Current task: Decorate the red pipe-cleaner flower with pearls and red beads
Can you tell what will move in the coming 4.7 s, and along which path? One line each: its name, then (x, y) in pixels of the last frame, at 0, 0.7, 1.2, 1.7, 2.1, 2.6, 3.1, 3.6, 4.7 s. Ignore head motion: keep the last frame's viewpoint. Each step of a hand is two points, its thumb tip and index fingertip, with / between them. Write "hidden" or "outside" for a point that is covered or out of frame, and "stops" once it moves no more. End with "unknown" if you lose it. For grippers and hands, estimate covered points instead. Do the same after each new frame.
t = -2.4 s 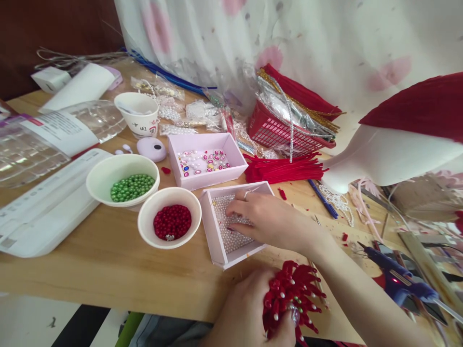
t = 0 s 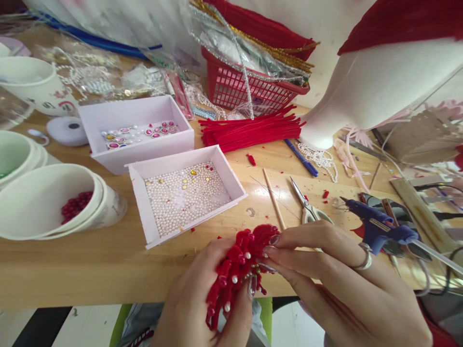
red pipe-cleaner flower: (242, 270) (246, 276) (248, 281) (246, 278) (240, 287) (246, 324) outside hidden hidden
small white pearl: (265, 255) (256, 243) (251, 242) (253, 242) (252, 247) hidden hidden hidden hidden
right hand: (282, 253)/(272, 264) (339, 305)/(262, 246) (325, 310)/(257, 250) (322, 263)/(284, 234) (328, 249)/(314, 231) (339, 312)/(310, 302) unknown

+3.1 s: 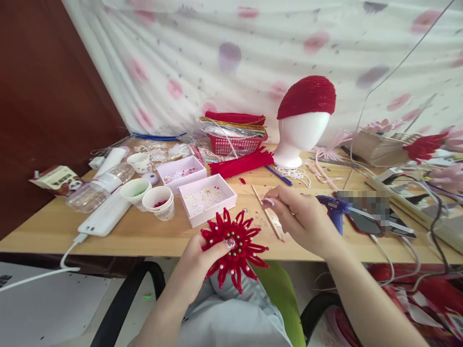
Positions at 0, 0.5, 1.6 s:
red pipe-cleaner flower: (233, 247) (220, 244) (218, 240)
left hand: (237, 237)/(233, 232) (207, 226)/(208, 225) (198, 211)/(215, 211)
right hand: (265, 199)/(265, 210) (311, 181)/(315, 197) (245, 224)/(245, 234)

